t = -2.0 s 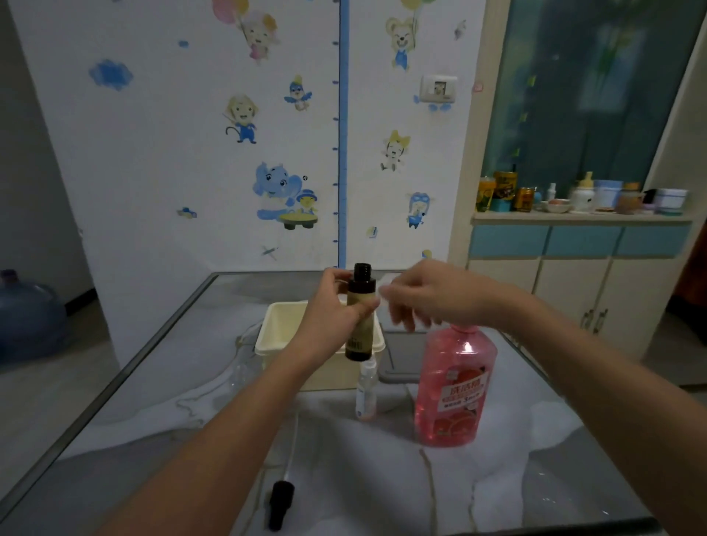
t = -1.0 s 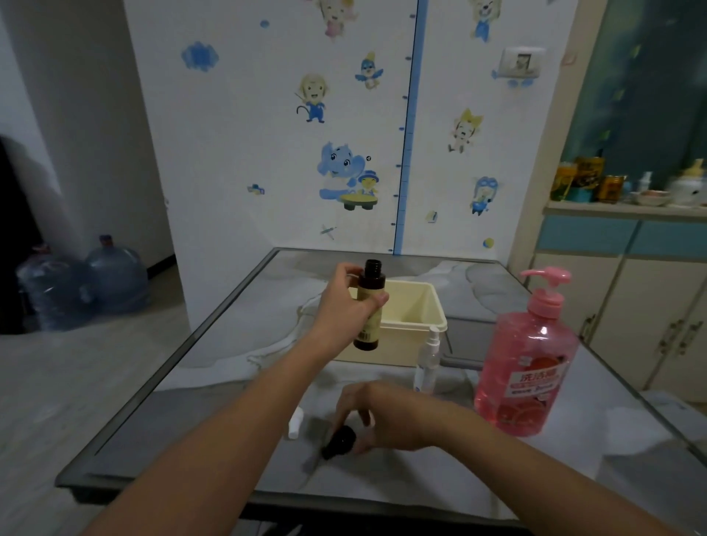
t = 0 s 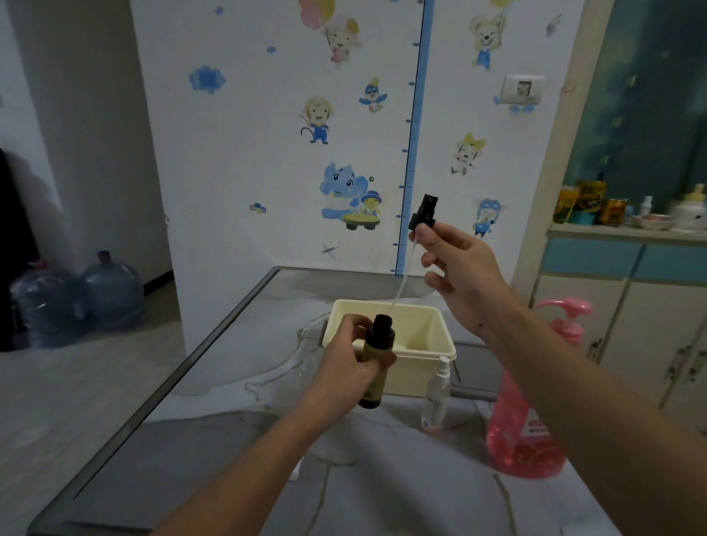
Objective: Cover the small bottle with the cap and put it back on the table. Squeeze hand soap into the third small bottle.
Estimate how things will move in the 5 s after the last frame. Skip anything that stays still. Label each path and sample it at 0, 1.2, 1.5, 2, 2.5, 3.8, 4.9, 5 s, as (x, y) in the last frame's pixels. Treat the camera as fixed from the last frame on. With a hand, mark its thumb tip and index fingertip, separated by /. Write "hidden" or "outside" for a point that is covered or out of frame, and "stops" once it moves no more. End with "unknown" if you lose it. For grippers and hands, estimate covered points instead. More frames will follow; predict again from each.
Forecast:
dark bottle with yellow-green label: (376, 364) (381, 360) (384, 365) (387, 368) (386, 369) (366, 403) (367, 388) (367, 388)
black spray cap with tube: (423, 217) (389, 307) (394, 311) (398, 314) (395, 314) (369, 353) stops
small clear plastic bottle: (308, 370) (308, 370) (308, 370) (308, 370) (308, 370) (308, 370) (311, 332) (318, 312)
left hand: (394, 351)/(379, 324) (389, 342)/(386, 299) (395, 346)/(387, 303) (394, 351)/(393, 313) (404, 346)/(399, 321) (365, 369)/(369, 359) (315, 334)/(300, 310) (321, 313)/(306, 290)
right hand: (417, 229)/(412, 227) (381, 301)/(385, 292) (383, 300)/(390, 280) (378, 301)/(393, 283) (379, 308)/(386, 278) (352, 351)/(362, 342) (391, 286)/(389, 293) (417, 263)/(414, 273)

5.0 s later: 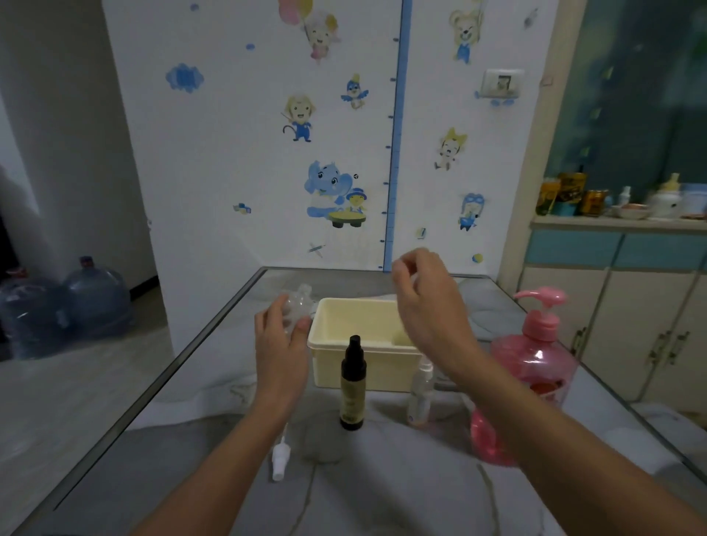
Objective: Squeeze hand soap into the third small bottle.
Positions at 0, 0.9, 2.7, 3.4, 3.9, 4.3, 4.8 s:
small clear plastic bottle: (295, 311) (505, 308) (510, 319) (512, 310) (510, 312) (508, 316) (506, 317)
left hand: (304, 312)/(289, 289) (495, 316)/(493, 289) (512, 323)/(509, 293) (514, 315)/(510, 285) (514, 318)/(510, 288) (513, 324)/(509, 295) (511, 324)/(508, 296)
right hand: (397, 258)/(394, 268) (527, 274)/(516, 283) (523, 304)/(513, 308) (520, 292)/(511, 303) (520, 293)/(509, 300) (518, 296)/(507, 303) (518, 289)/(508, 299)

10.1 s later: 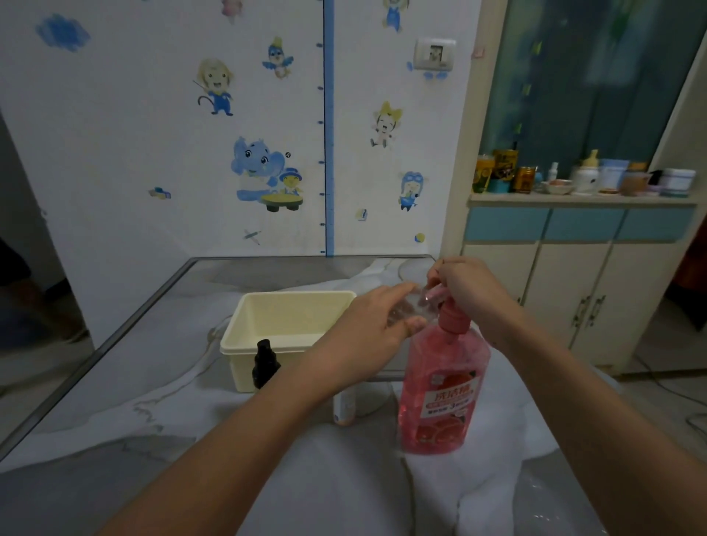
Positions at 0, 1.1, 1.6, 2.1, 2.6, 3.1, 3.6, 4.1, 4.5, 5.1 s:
right hand: (432, 273)/(426, 279) (433, 275)/(426, 282) (434, 278)/(425, 283) (411, 288)/(408, 287) (432, 282)/(419, 292) (432, 279)/(419, 288) (429, 293)/(421, 288) (435, 275)/(420, 282) (439, 286)/(418, 292) (431, 321)/(412, 303)

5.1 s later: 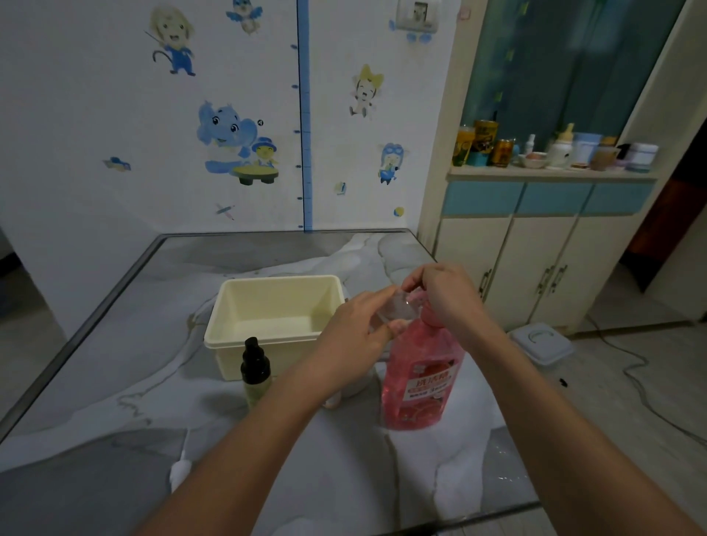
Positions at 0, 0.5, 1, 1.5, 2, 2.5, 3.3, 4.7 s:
right hand: (414, 314)/(397, 299) (412, 290)/(400, 293) (410, 284)/(396, 295) (423, 291)/(405, 289) (426, 279)/(406, 278) (429, 280)/(406, 279) (426, 281)/(405, 289) (426, 276)/(405, 283)

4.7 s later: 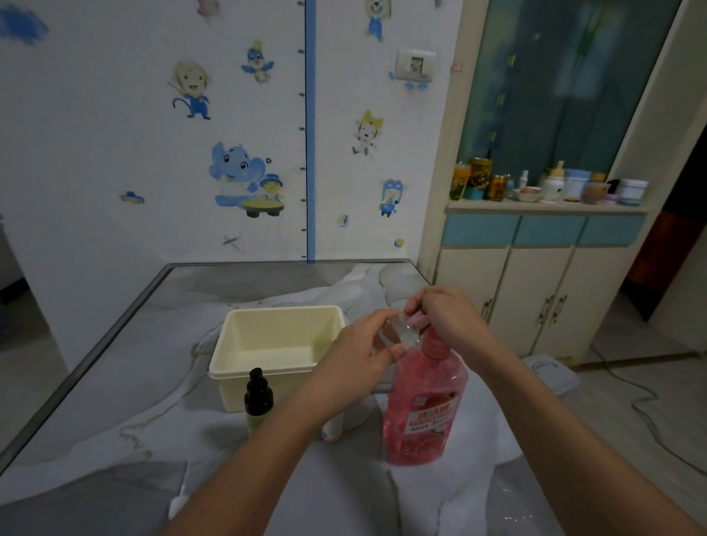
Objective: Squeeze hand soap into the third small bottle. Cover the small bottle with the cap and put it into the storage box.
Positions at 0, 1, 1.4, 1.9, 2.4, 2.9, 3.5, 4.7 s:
small clear plastic bottle: (394, 334) (271, 325) (215, 336) (200, 333) (209, 341) (204, 334) (200, 337) (222, 337)
white spray cap with tube: (177, 506) (177, 506) (176, 517) (162, 421) (197, 223) (192, 261) (202, 289) (222, 297)
left hand: (408, 342)/(409, 315) (286, 325)/(267, 302) (230, 336)/(211, 313) (216, 336)/(200, 314) (224, 344)/(205, 321) (220, 332)/(204, 306) (216, 331)/(199, 302) (230, 338)/(218, 304)
right hand: (425, 308)/(406, 315) (244, 476)/(245, 464) (180, 512)/(165, 515) (156, 432)/(146, 421) (193, 226)/(188, 206) (190, 259)/(184, 239) (183, 292)/(199, 289) (205, 308)/(215, 297)

